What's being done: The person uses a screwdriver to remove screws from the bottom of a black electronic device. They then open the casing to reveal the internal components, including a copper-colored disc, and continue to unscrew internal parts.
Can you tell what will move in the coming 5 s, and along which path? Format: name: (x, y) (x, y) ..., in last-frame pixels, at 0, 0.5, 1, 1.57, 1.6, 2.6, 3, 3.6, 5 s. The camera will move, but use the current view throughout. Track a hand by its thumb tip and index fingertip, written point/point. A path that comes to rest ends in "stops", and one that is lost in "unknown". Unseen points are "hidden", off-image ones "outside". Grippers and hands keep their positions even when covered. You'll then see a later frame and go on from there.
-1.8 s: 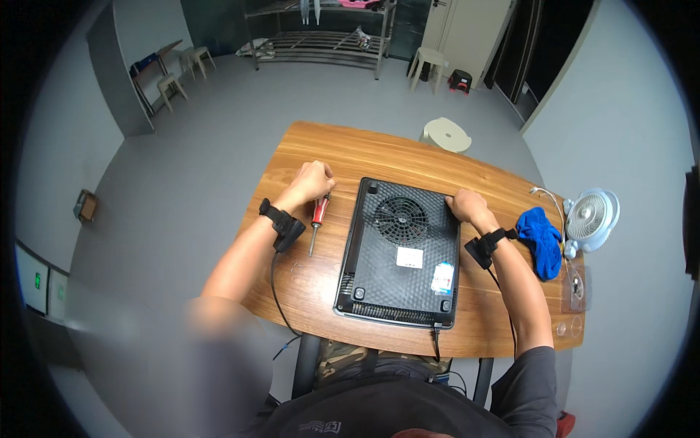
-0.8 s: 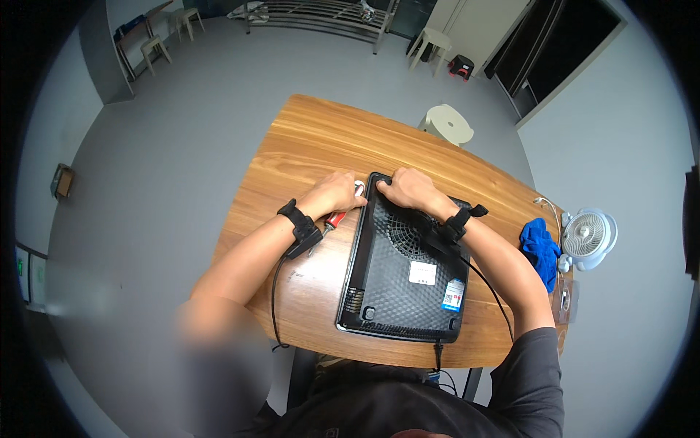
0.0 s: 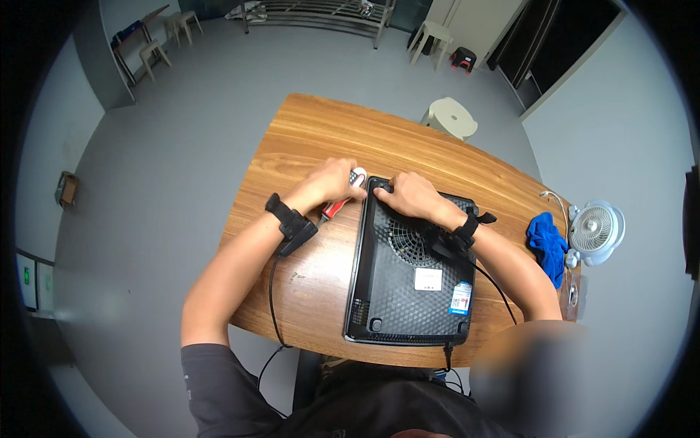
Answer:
red and white handled screwdriver: (338, 203) (370, 141) (381, 142) (387, 149) (387, 150) (380, 156) (392, 158) stops
left hand: (364, 196)/(349, 176) (386, 141)/(383, 124) (388, 149)/(391, 121) (392, 158)/(396, 131) (391, 159)/(397, 132) (379, 166)/(394, 136) (392, 171)/(391, 143) (384, 181)/(388, 161) (382, 182)/(376, 167)
right hand: (375, 192)/(396, 196) (374, 196)/(397, 200) (376, 167)/(385, 156) (380, 173)/(385, 159) (380, 173)/(384, 158) (375, 178)/(382, 165) (384, 182)/(392, 160) (389, 168)/(395, 152) (393, 167)/(395, 143)

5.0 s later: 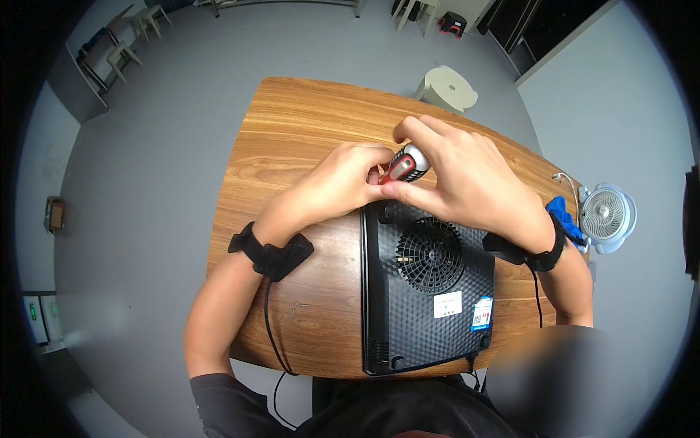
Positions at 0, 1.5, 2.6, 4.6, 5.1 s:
left hand: (391, 194)/(381, 173) (353, 175)/(369, 172) (357, 164)/(366, 180) stops
right hand: (409, 183)/(409, 149) (411, 181)/(413, 144) (405, 183)/(413, 153) (398, 186)/(404, 158) (395, 190)/(396, 160)

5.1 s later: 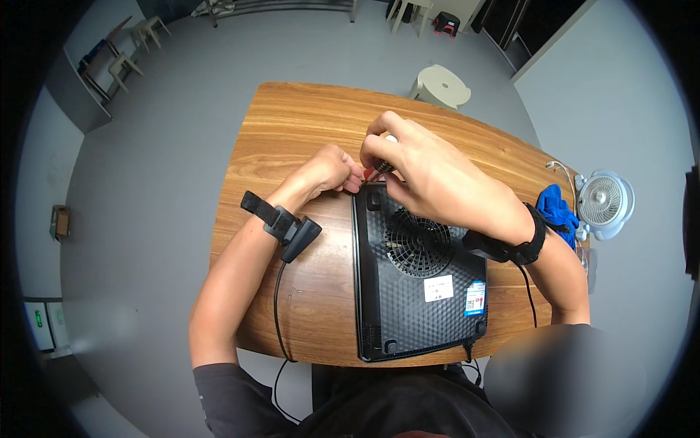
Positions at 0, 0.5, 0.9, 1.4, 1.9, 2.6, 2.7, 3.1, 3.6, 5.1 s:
red and white handled screwdriver: (378, 165) (377, 161) (375, 159) (377, 162) (363, 187) (347, 257) (358, 266) (409, 283) (452, 266) (496, 260)
small screw: hidden hidden hidden hidden hidden (313, 258) (302, 265) (292, 276) hidden hidden
left hand: (349, 165)/(358, 175) (350, 168)/(356, 178) (349, 169)/(356, 178) (350, 168)/(358, 178) (338, 194)/(342, 200) (306, 255)/(307, 251) (299, 263)/(300, 258) (289, 266)/(291, 263) (344, 265)/(344, 241) (431, 266)/(427, 245)
right hand: (374, 176)/(373, 150) (376, 170)/(380, 145) (374, 166)/(375, 148) (375, 165)/(379, 141) (362, 187)/(365, 156) (341, 237)/(355, 204) (351, 245)/(367, 212) (408, 267)/(425, 232) (463, 255)/(484, 230) (491, 258)/(498, 261)

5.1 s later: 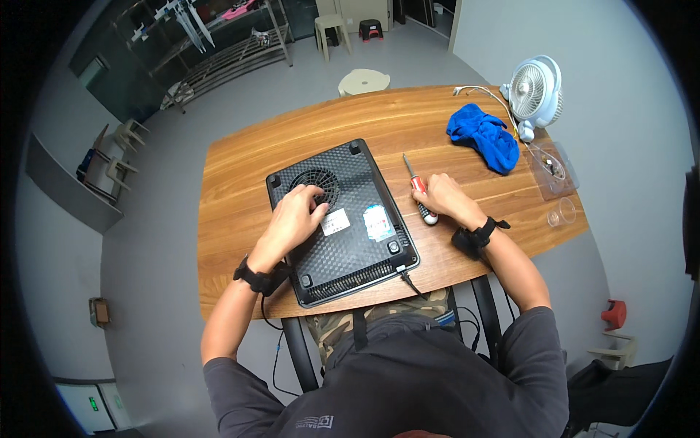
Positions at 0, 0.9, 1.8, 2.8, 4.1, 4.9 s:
red and white handled screwdriver: (420, 192) (413, 196) (428, 206) stops
black induction cooker base with copper coil: (338, 221) (338, 221) (337, 219) (314, 213) (240, 226) (289, 221)
left hand: (325, 207)/(320, 193) (312, 262)/(289, 234) (310, 268)/(288, 235) (292, 258)/(282, 228) (204, 228)/(191, 183) (221, 244)/(204, 206)
right hand: (414, 192)/(430, 194) (411, 213)/(427, 209) (384, 237)/(402, 208) (332, 187)/(336, 183) (279, 232)/(288, 235) (346, 200)/(346, 183)

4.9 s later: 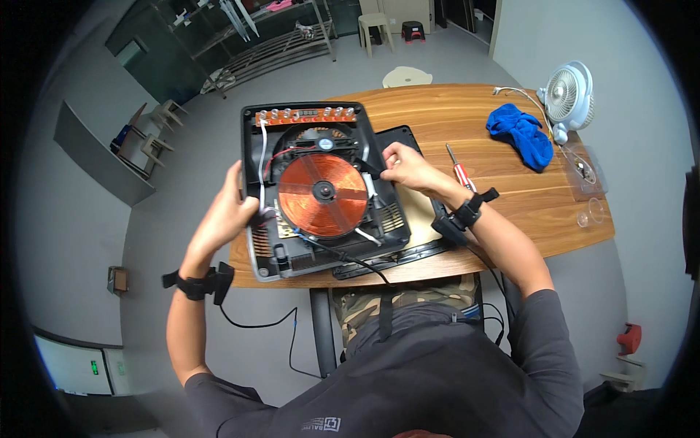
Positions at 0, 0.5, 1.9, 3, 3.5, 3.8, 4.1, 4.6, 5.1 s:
red and white handled screwdriver: (462, 175) (462, 175) (462, 175) (461, 169) (473, 171) (456, 146) (404, 134) (393, 131) (393, 130)
black induction cooker base with copper coil: (322, 191) (380, 192) stops
left hand: (251, 200)/(240, 164) (323, 213)/(310, 181) (325, 206)/(315, 182) (325, 205)/(312, 183) (326, 205)/(312, 183) (328, 203)/(314, 182) (330, 181)/(322, 165) (405, 161)/(407, 153) (407, 161)/(411, 153)
right hand: (380, 178)/(382, 162) (431, 178)/(432, 164) (433, 181)/(441, 181) (470, 181)/(482, 171) (481, 186)/(492, 175) (479, 157)/(483, 150) (439, 140)/(448, 125) (407, 126)/(424, 116) (404, 126)/(423, 117)

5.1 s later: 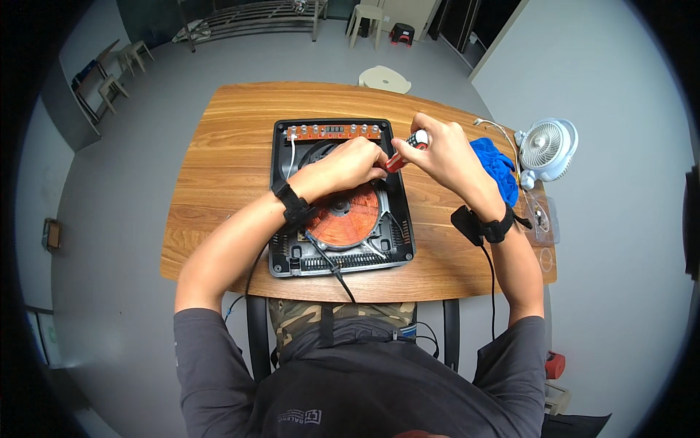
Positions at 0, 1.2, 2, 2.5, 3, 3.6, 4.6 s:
red and white handled screwdriver: (401, 157) (396, 140) (374, 135) (369, 130) (366, 133) (367, 137) (372, 137)
left hand: (381, 176)/(387, 167) (396, 166)/(394, 158) (387, 162)/(380, 142) (380, 168)/(373, 152) (381, 168)/(375, 155) (385, 167)/(374, 151) (377, 161)/(374, 145)
right hand: (396, 144)/(416, 138) (388, 141)/(406, 133) (379, 136)/(390, 125) (374, 136)/(385, 123) (371, 140)/(384, 128) (372, 144)/(386, 132) (376, 141)/(392, 122)

